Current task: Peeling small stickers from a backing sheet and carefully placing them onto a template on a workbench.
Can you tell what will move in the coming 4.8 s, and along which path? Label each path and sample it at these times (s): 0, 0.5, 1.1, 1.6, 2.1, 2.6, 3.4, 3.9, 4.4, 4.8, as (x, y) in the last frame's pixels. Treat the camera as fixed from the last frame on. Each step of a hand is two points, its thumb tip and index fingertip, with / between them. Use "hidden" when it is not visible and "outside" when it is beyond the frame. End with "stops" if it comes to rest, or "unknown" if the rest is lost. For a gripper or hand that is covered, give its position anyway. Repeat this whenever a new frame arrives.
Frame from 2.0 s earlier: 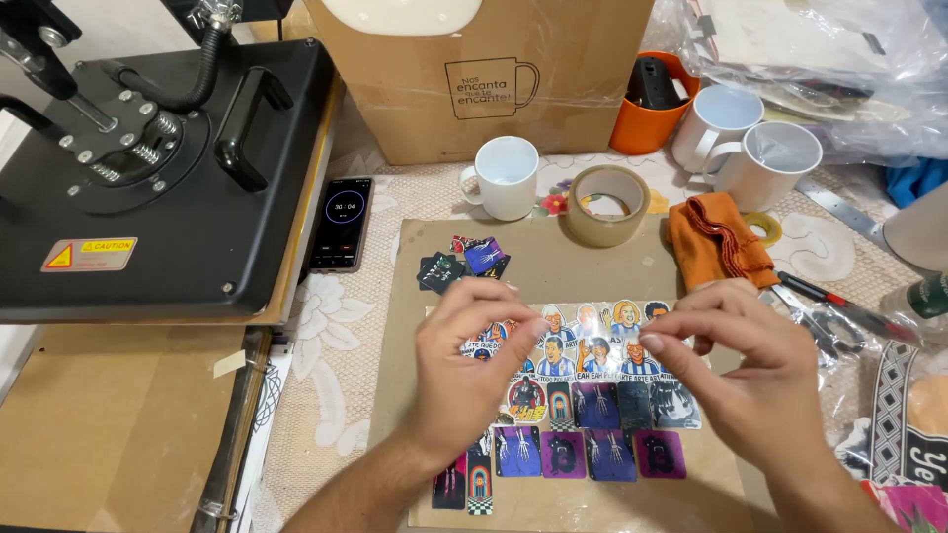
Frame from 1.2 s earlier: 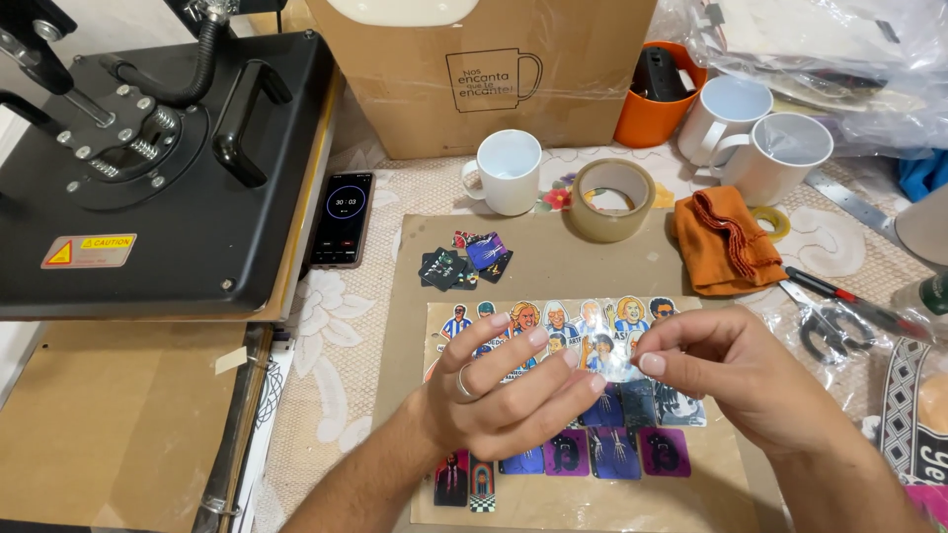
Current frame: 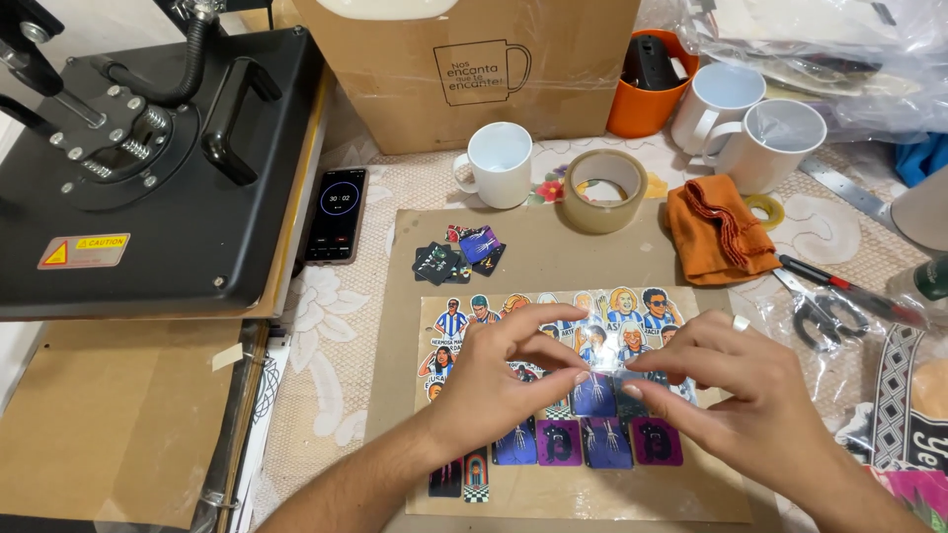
black-handled scissors: (815, 305) (815, 305) (815, 305) (815, 305) (815, 305) (809, 276) (884, 183) (591, 403) (571, 394) (597, 388)
strip of clear tape: (604, 372) (608, 371) (616, 394) (600, 391) (467, 380) (476, 364) (539, 291) (577, 274) (546, 258) (570, 284)
red and black utility knife: (847, 290) (847, 290) (847, 290) (847, 290) (819, 270) (802, 260) (881, 292) stops
left hand: (582, 377)/(588, 317) (591, 374)/(593, 362) (622, 421)/(631, 371) (587, 395)/(586, 390) (468, 404)/(450, 334) (475, 410)/(458, 336) (529, 338)/(526, 280) (583, 333)/(576, 264) (557, 304)/(530, 240) (551, 287)/(558, 279)
right hand: (633, 390)/(629, 370) (663, 372)/(640, 377) (651, 406)/(650, 390) (635, 399)/(632, 342) (803, 281)/(805, 273) (821, 288)/(819, 289) (838, 182)/(842, 178) (608, 386)/(569, 372) (573, 458)/(549, 383) (547, 399)/(576, 376)

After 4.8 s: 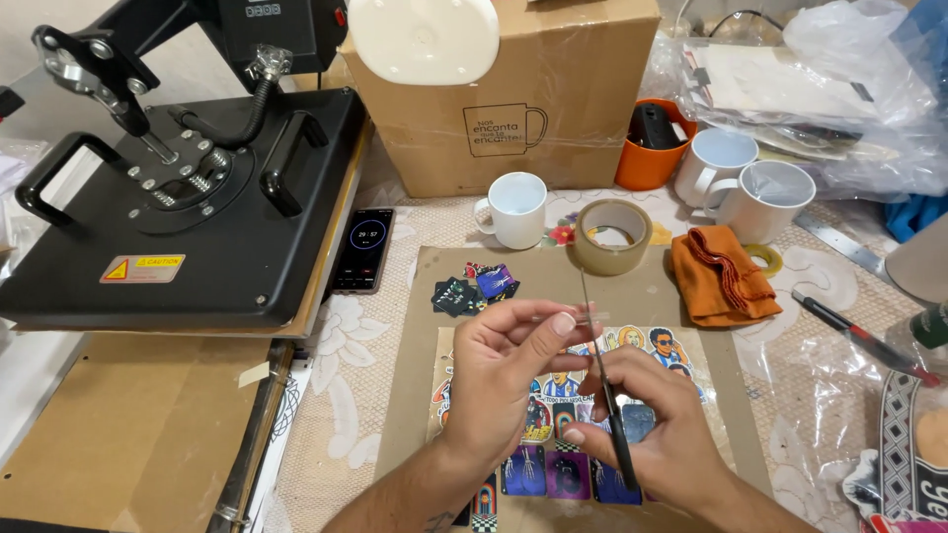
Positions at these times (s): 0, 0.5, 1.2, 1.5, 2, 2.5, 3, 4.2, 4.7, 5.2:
black-handled scissors: (609, 392) (624, 384) (620, 335) (617, 343) (637, 345) (726, 290) (733, 296) (748, 313) stops
purple skeleton-hand sticker: (495, 281) (495, 281) (495, 281) (495, 281) (495, 281) (495, 281) (495, 281) (560, 454) (607, 485) (633, 437)
left hand: (567, 320)/(573, 315) (583, 334)/(585, 322) (588, 332)/(578, 323) (576, 329)/(577, 321) (567, 320)/(470, 254) (456, 269)/(344, 218) (418, 351)/(353, 295) outside outside/(596, 529) (568, 475)/(595, 441)
right hand: (561, 428)/(588, 407) (575, 406)/(602, 405) (668, 358)/(648, 349) (665, 374)/(639, 352) (672, 363)/(647, 326) (720, 338)/(743, 292) (750, 332)/(753, 317) (639, 503)/(609, 471) outside/(632, 517) (692, 470)/(664, 447)

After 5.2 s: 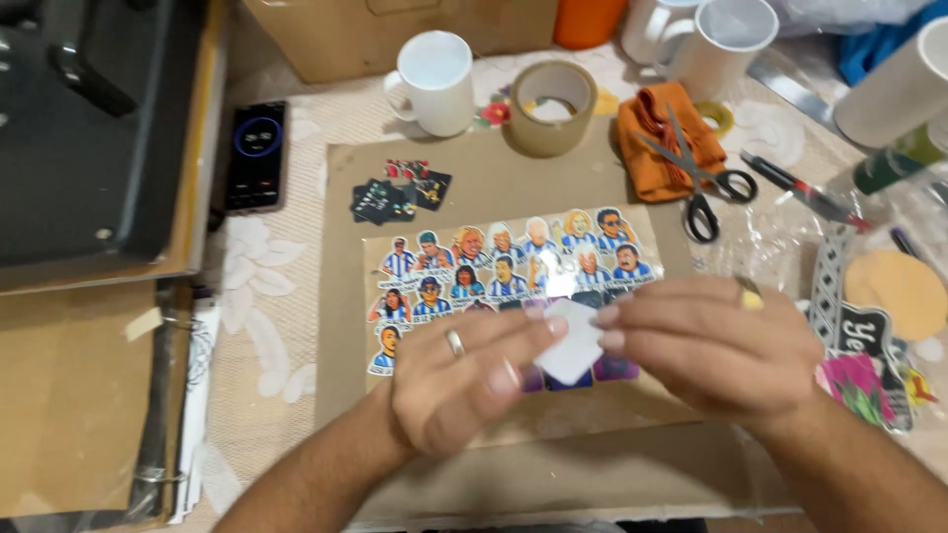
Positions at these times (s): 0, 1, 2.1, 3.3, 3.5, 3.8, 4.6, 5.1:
black-handled scissors: (695, 178) (695, 178) (695, 178) (772, 161) (840, 164) (614, 296) (631, 294) (577, 380)
strip of clear tape: hidden hidden hidden (474, 319) (483, 315) (536, 334) (553, 339) (546, 319)
purple skeleton-hand sticker: (569, 342) (654, 360) (643, 342) (643, 353) stops
left hand: (501, 386)/(532, 342) (602, 413)/(639, 337) (579, 442)/(600, 350) (463, 333)/(471, 308) (474, 320)/(489, 310) (512, 339)/(524, 328) (530, 353)/(539, 343) (529, 329)/(538, 315)
right hand: (639, 358)/(608, 336) (661, 335)/(653, 305) (654, 343)/(663, 311) (749, 168)/(777, 127) (758, 180)/(816, 120) (561, 359)/(586, 345) (581, 342)/(600, 331) (545, 424)/(586, 410)

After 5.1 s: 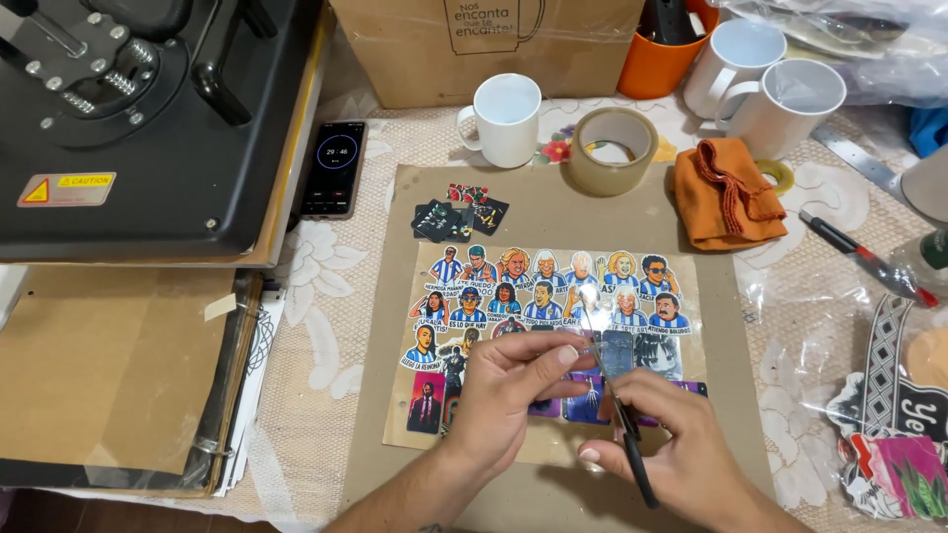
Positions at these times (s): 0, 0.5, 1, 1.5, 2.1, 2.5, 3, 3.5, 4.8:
black-handled scissors: (616, 407) (618, 396) (624, 359) (628, 367) (742, 214) (743, 238) stops
black Beatles sticker: (434, 221) (434, 221) (434, 221) (434, 221) (434, 221) (426, 218) (427, 193) (494, 323) (505, 385)
left hand: (573, 352)/(582, 341) (581, 354)/(587, 341) (593, 332)/(585, 293) (600, 329)/(604, 290) (389, 282)/(262, 252) (382, 294)/(260, 284) (366, 298)/(252, 288) (487, 352)/(446, 316) (476, 523)/(502, 399)
right hand: (577, 448)/(619, 441) (586, 433)/(614, 427) (649, 399)/(641, 367) (632, 381)/(649, 385) (734, 260)/(745, 237) (435, 242)/(450, 209) (446, 199)/(453, 189) (537, 342)/(526, 331) (546, 401)/(537, 391)

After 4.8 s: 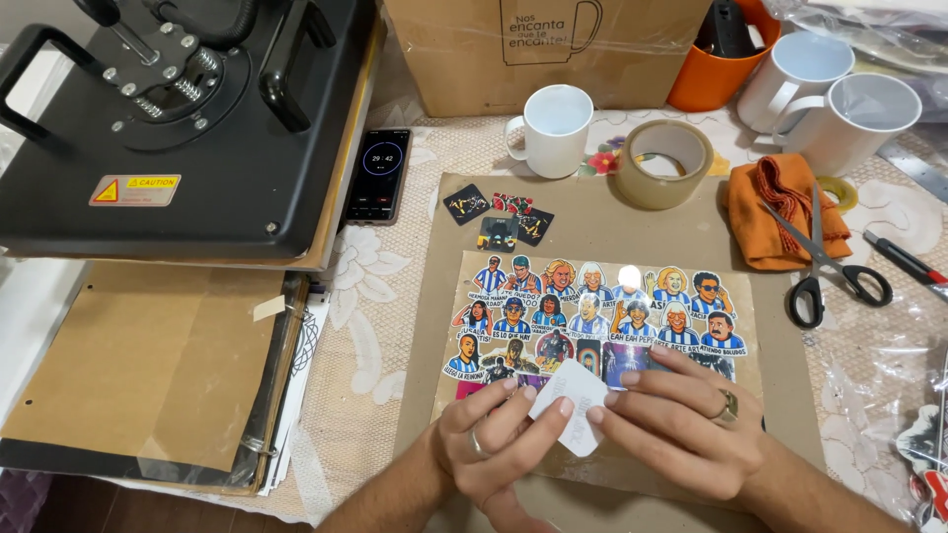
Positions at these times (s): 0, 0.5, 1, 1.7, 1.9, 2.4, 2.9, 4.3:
black-handled scissors: (819, 261) (819, 261) (819, 261) (819, 261) (819, 261) (819, 261) (819, 261) (674, 353)
black Beatles sticker: (573, 406) (566, 388) (554, 425) (538, 437) stops
left hand: outside/(562, 418) (556, 467)/(558, 442) (495, 494)/(437, 417) outside/(505, 452) outside/(508, 452) outside/(532, 452) (531, 450)/(541, 405) (603, 368)/(614, 352)
right hand: (608, 422)/(599, 412) (606, 409)/(587, 393) (573, 422)/(573, 373) (553, 431)/(555, 378) (552, 431)/(552, 376) (555, 432)/(550, 380) (661, 326)/(661, 297) (624, 376)/(640, 366)

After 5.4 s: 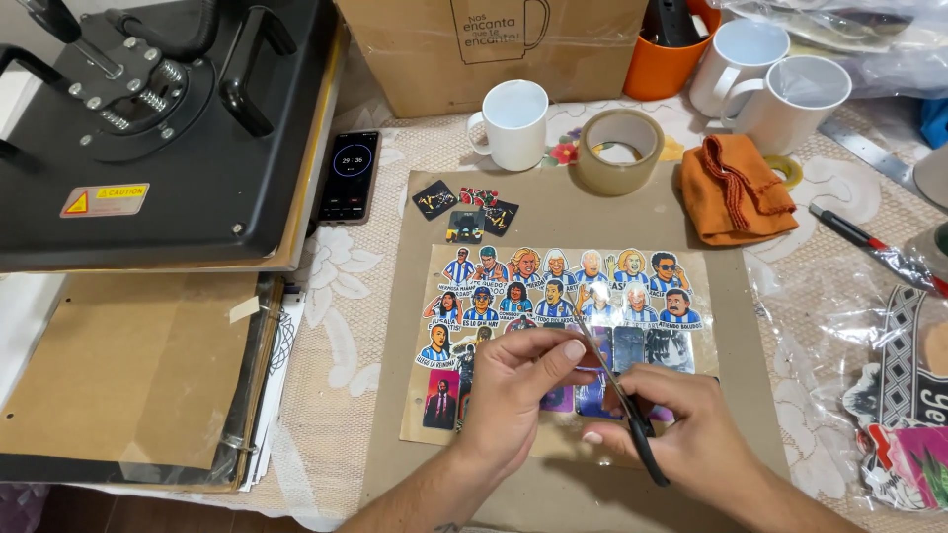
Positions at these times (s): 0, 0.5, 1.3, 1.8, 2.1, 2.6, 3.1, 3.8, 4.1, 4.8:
black-handled scissors: (619, 392) (613, 365) (758, 234) stops
black and gold sticker: (434, 198) (434, 198) (434, 198) (423, 201) (431, 195) (522, 337) (587, 392) (570, 399) (559, 432) (555, 429)
left hand: (580, 347)/(586, 342) (576, 335)/(576, 315) (390, 279)/(345, 242) (396, 299)/(328, 274) (397, 298)/(315, 278) (549, 384)/(448, 430) (564, 498)/(562, 473) (550, 395)/(507, 350) (522, 453)/(463, 375) (529, 516)/(528, 436)
right hand: (584, 435)/(612, 418) (631, 377)/(633, 368) (574, 243)/(582, 207) (417, 224)/(445, 191) (428, 211)/(449, 185) (579, 360)/(567, 347) (649, 419)/(632, 393) (604, 416)/(602, 409) (582, 431)/(591, 402) (577, 431)/(590, 400)

